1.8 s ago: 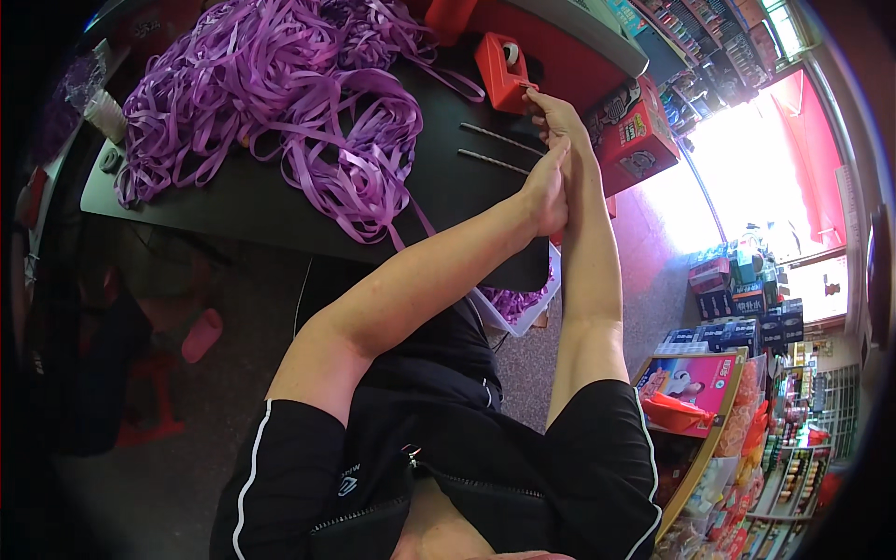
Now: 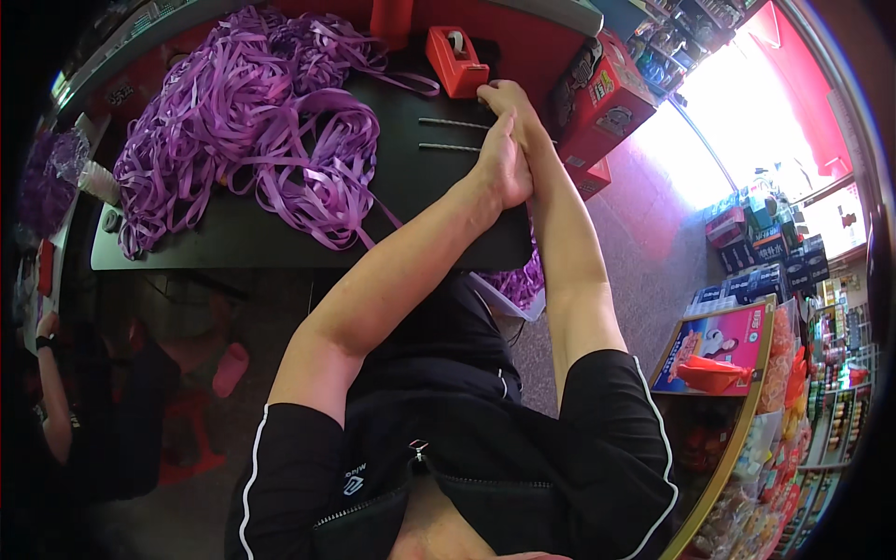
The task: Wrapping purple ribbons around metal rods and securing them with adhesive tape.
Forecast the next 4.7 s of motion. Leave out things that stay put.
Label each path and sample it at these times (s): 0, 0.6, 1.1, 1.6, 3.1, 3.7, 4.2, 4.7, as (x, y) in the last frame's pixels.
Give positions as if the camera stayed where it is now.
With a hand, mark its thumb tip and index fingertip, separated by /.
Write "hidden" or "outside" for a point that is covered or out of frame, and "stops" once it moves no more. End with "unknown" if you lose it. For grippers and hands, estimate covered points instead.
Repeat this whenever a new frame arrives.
left hand: (504, 105)/(547, 115) (539, 120)/(543, 126) (547, 123)/(546, 129) (527, 116)/(533, 120) (518, 115)/(527, 122) stops
right hand: (477, 90)/(481, 95) (551, 135)/(545, 143) (578, 134)/(549, 138) (559, 140)/(551, 140) (529, 156)/(515, 152) (531, 161)/(506, 136) (524, 156)/(511, 146) (535, 147)/(533, 152)

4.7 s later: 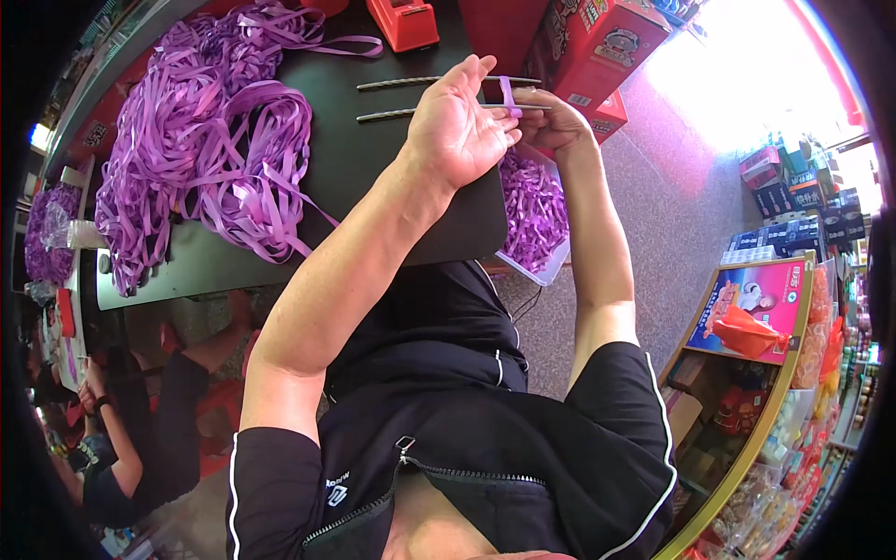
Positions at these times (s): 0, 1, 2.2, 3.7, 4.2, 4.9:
right hand: (521, 90)/(520, 97) (552, 76)/(539, 100) (510, 84)/(478, 93) (515, 87)/(522, 87) (525, 91)/(524, 94) (508, 85)/(506, 101)

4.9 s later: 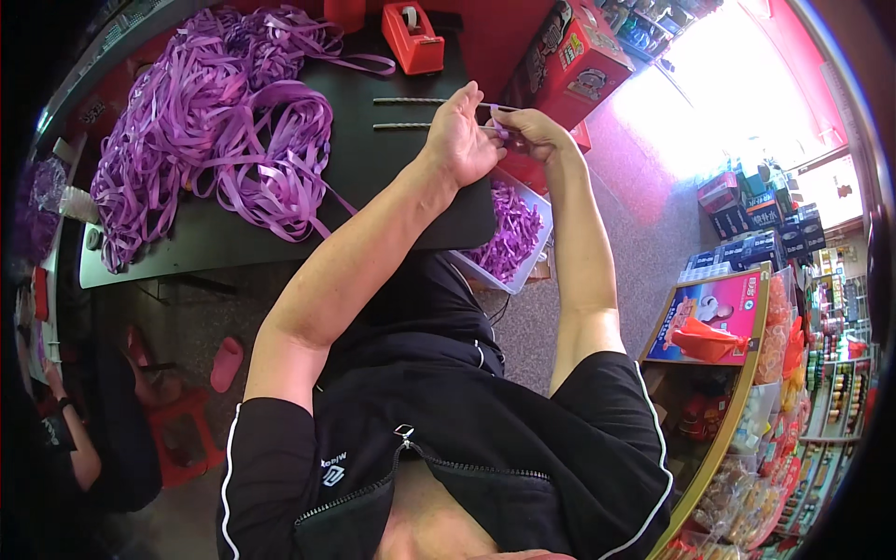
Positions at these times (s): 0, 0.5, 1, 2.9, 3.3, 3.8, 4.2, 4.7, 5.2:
purple ribbon: hidden hidden hidden hidden hidden hidden (289, 153) (289, 17) (474, 62)
left hand: (473, 85)/(484, 97) (476, 133)/(484, 101) (465, 147)/(470, 113) (506, 208)/(528, 173) (489, 310)/(487, 298) (371, 312)/(370, 290) (332, 320)/(317, 302) (332, 321)/(318, 301) (315, 277)/(315, 261)
right hand: (493, 112)/(489, 126) (495, 105)/(493, 107) (497, 108)/(491, 111) (544, 207)/(541, 204) (393, 192)/(354, 180) (293, 177)/(265, 172) (301, 140)/(295, 134) outside outside

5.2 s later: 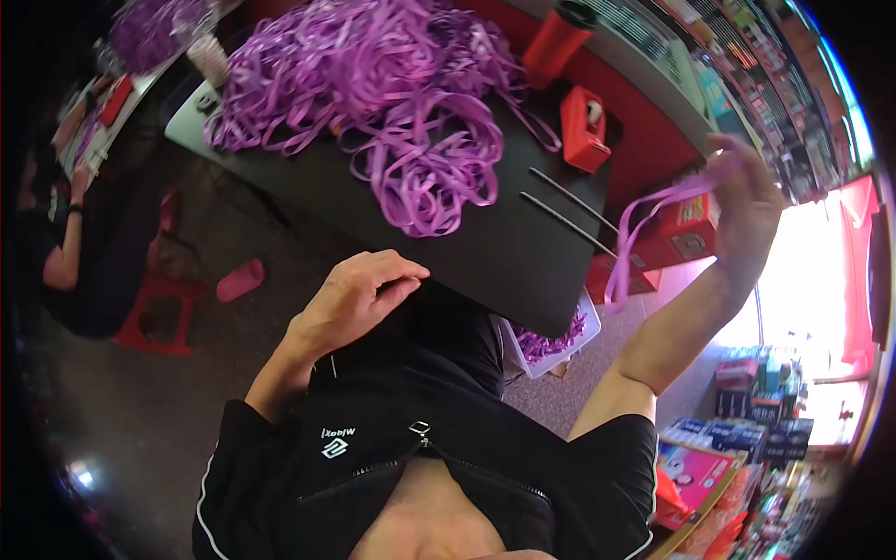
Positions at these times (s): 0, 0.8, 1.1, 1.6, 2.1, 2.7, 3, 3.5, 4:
purple ribbon: (641, 213) (671, 315) (659, 288) (607, 235) (596, 225) (593, 225) (587, 230) (573, 247) (561, 256)
left hand: (416, 289)/(424, 277) (672, 316)/(670, 306) (675, 275)/(672, 270) (617, 218)/(610, 212) (617, 201)/(620, 197) (603, 218)/(601, 214) stops
right hand: (728, 157)/(721, 135) (673, 333)/(680, 321) (655, 314)/(648, 310) (611, 258)/(603, 250) (591, 239)/(588, 227) (589, 240)/(584, 231) (597, 230)/(595, 218) (546, 278)/(546, 274) (522, 302)/(526, 297)

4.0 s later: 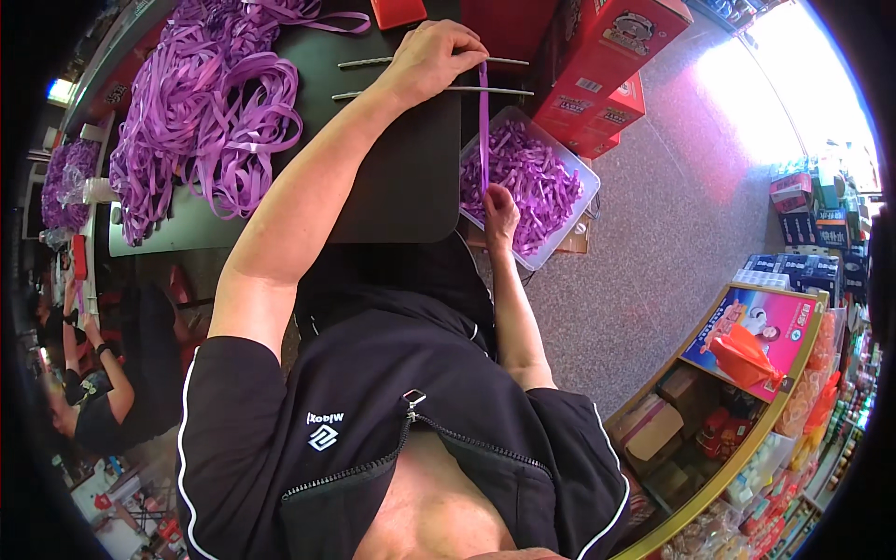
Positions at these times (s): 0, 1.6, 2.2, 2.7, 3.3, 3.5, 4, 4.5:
purple ribbon: (484, 126) (473, 132) (496, 190) (522, 175) (508, 25) (499, 29) (493, 81) (499, 109)
left hand: (479, 57)/(478, 52) (479, 54)/(478, 53) (486, 54)/(486, 51) (494, 58)/(496, 56) (490, 61)/(489, 61) (485, 60)/(484, 62) (466, 65)/(473, 53) (479, 66)/(486, 59)
right hand: (484, 194)/(488, 186) (469, 211)/(467, 201) (495, 322)/(500, 314) (523, 342)/(534, 302) outside outside (486, 34)/(476, 30) (503, 198)/(501, 190)

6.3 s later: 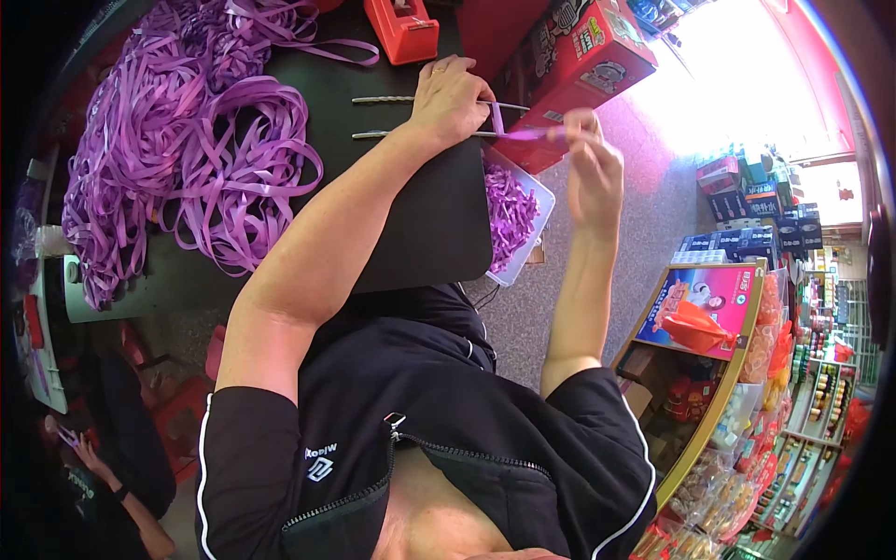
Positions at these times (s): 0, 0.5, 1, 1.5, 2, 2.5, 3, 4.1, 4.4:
purple ribbon: (507, 130) (496, 103) (496, 121) (492, 99) (491, 113) (492, 122) (497, 122) stops
left hand: (480, 104)/(487, 99) (478, 106)/(482, 97) (478, 107)/(495, 87) (475, 106)/(479, 93) (476, 106)/(482, 96) (474, 105)/(483, 98) (484, 85)/(491, 73) (485, 73)/(490, 95) (482, 72)/(496, 96)
right hand: (571, 148)/(550, 132) (512, 53)/(493, 55) (492, 145)/(479, 143) (514, 45)/(487, 44) (501, 74)/(477, 77) (515, 148)/(490, 154) (525, 121)/(504, 144) (549, 58)/(526, 55) outside/(429, 13)

